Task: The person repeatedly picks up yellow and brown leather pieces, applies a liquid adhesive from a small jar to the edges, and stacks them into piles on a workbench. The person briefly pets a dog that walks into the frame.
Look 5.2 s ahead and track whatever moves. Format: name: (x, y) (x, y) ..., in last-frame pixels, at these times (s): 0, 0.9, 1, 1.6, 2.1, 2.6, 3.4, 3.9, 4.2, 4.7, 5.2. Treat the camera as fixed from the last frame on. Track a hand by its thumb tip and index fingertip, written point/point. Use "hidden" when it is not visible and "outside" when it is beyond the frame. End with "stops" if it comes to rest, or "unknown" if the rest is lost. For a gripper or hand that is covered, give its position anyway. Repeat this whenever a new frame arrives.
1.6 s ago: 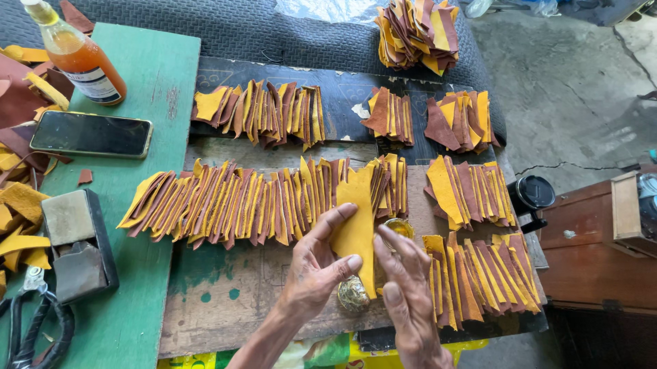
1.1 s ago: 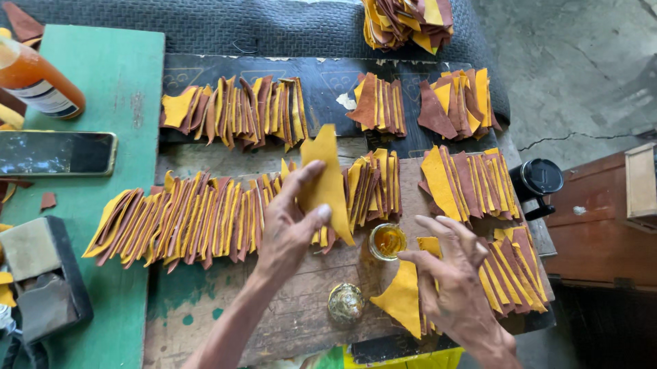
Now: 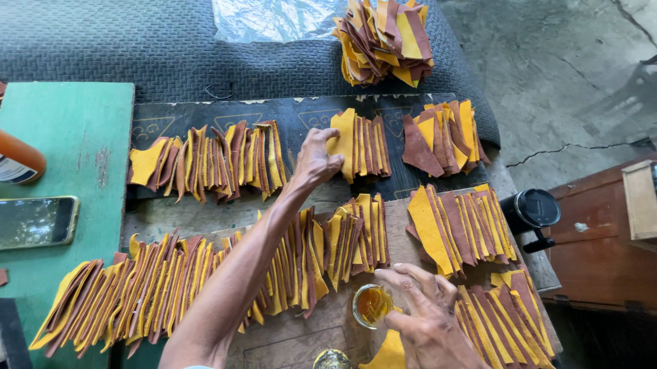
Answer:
long dark brown leather piece: (418, 148) (418, 148) (426, 147) (364, 268) (347, 364) outside (355, 367) (355, 357) (356, 361) (347, 345) (348, 349)
left hand: (334, 158)/(337, 133) (326, 148)/(324, 126) (331, 150)/(329, 128) (357, 280)/(361, 224) outside/(354, 303) outside/(357, 308) outside/(357, 300) outside/(351, 301) outside/(354, 302) outside/(343, 291) outside/(344, 293)
right hand: (399, 323)/(385, 324) (443, 169)/(466, 139) (442, 162)/(472, 132) (390, 338)/(429, 282) (369, 335)/(375, 291) (378, 344)/(374, 302) outside/(375, 321) (386, 351)/(386, 296) (390, 348)/(388, 300) outside/(372, 326) outside/(369, 329)

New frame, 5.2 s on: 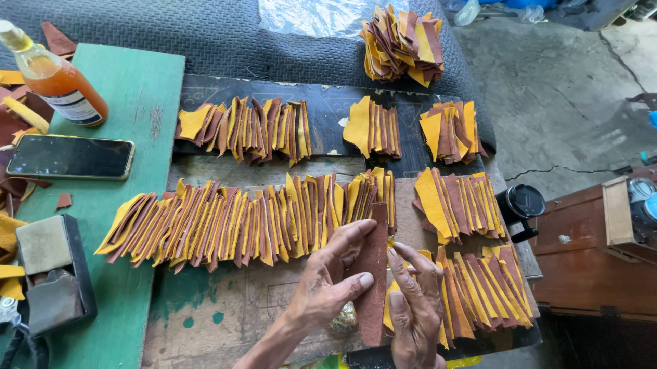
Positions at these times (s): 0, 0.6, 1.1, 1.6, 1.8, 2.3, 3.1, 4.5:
long dark brown leather piece: (372, 274) (352, 262) (355, 259) (362, 258) (362, 259) (358, 256) (343, 242) (342, 231)
left hand: (377, 282)/(374, 223) (353, 269)/(354, 227) (357, 281)/(356, 230) (368, 289)/(363, 226) (368, 290)/(366, 228) (367, 286)/(361, 223) (361, 276)/(340, 207) (361, 263)/(334, 201)
right hand: (397, 289)/(394, 250) (413, 272)/(391, 263) (410, 260)/(392, 267) (385, 272)/(385, 236) (388, 275)/(387, 238) (380, 291)/(381, 248) (399, 301)/(401, 263) (389, 300)/(386, 264)

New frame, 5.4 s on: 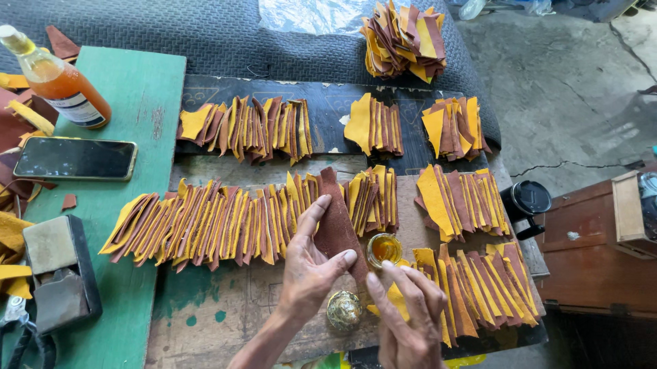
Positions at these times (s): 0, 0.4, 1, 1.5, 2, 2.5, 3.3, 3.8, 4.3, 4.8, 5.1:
long dark brown leather piece: (338, 228) (370, 262) (353, 122) stops
tapered yellow leather piece: (433, 130) (433, 130) (433, 130) (433, 130) (433, 130) (439, 114) (348, 272) (331, 302) (334, 307) (339, 311) (347, 311)
left hand: (355, 257)/(332, 200) (357, 279)/(371, 229) (355, 130)/(353, 108) (358, 132)/(356, 111) (357, 128)/(352, 105) (365, 131)/(364, 107) (349, 260)/(349, 244) (336, 283)/(335, 258) (339, 293)/(342, 263) (342, 297)/(344, 261) (347, 296)/(355, 260)
right hand: (385, 301)/(371, 280) (411, 226)/(410, 190) (440, 256)/(443, 228) (458, 229)/(458, 206) (443, 152)/(467, 116) (450, 143)/(481, 107) (416, 253)/(401, 233) (411, 263)/(383, 254) (412, 266)/(389, 264) (411, 260)/(393, 269) (375, 292)/(370, 250)

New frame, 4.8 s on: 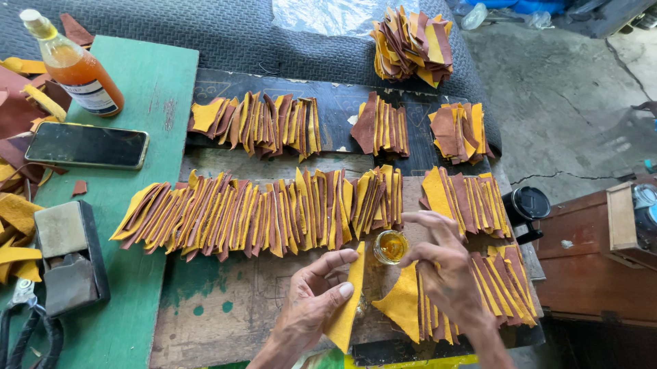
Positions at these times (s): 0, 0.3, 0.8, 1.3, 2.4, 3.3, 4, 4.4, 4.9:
tapered yellow leather piece: (347, 303) (356, 303) (356, 299) (356, 292) (361, 269) (353, 258) (351, 249) (335, 187) (360, 122)
left hand: (351, 290)/(353, 255) (358, 288)/(364, 254) (356, 284)/(362, 249) (356, 279)/(361, 245) (362, 283)/(357, 233) (361, 266)/(350, 220) (355, 258)/(342, 214) (331, 178)/(331, 148) (360, 118)/(366, 100)
right hand: (418, 257)/(400, 264) (383, 286)/(380, 245) (382, 287)/(373, 254) (382, 296)/(371, 270) (381, 304)/(384, 261) (372, 308)/(375, 271) (368, 303)/(371, 272) (415, 270)/(407, 252) (416, 270)/(398, 263)

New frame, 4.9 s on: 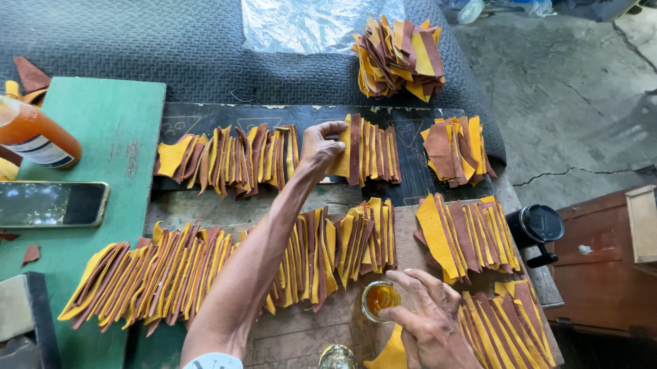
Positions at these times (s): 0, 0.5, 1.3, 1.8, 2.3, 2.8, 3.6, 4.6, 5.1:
reddish-brown leather piece: (438, 150) (438, 150) (438, 150) (433, 145) (421, 195) (351, 363) outside outside (346, 337)
left hand: (341, 146)/(347, 126) (347, 148)/(353, 126) (343, 142)/(336, 121) (338, 155)/(336, 131) (378, 225)/(366, 204) (351, 355)/(353, 308) outside/(358, 328) outside/(340, 313) outside/(347, 308)
right hand: (406, 327)/(385, 320) (403, 317)/(387, 316) (461, 163)/(474, 132) (441, 159)/(459, 126) (442, 224)/(465, 172) (385, 353)/(412, 306) (386, 365)/(387, 327) outside/(368, 368) outside/(382, 331)

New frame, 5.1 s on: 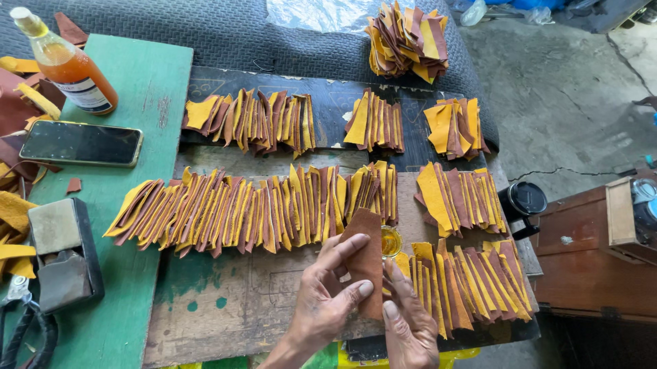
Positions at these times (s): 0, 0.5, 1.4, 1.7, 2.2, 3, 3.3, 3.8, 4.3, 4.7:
reddish-brown leather piece: (364, 262) (361, 257) (365, 264) (349, 256) (354, 258) (355, 252) (353, 249) (347, 243) (346, 243) (338, 237)
left hand: (374, 288)/(366, 238) (372, 282)/(363, 234) (374, 289)/(367, 238) (360, 277)/(349, 234) (361, 281)/(354, 237) (368, 286)/(361, 231) (364, 283)/(357, 229) (360, 274)/(349, 222) (358, 270)/(344, 220) (350, 262)/(335, 215)
right hand: (391, 307)/(393, 267) (388, 313)/(389, 280) (387, 302)/(389, 266) (407, 267)/(392, 256) (409, 256)/(391, 255) (382, 289)/(379, 248) (383, 299)/(382, 260) (377, 306)/(372, 270) (373, 311)/(371, 276) (382, 311)/(376, 282)

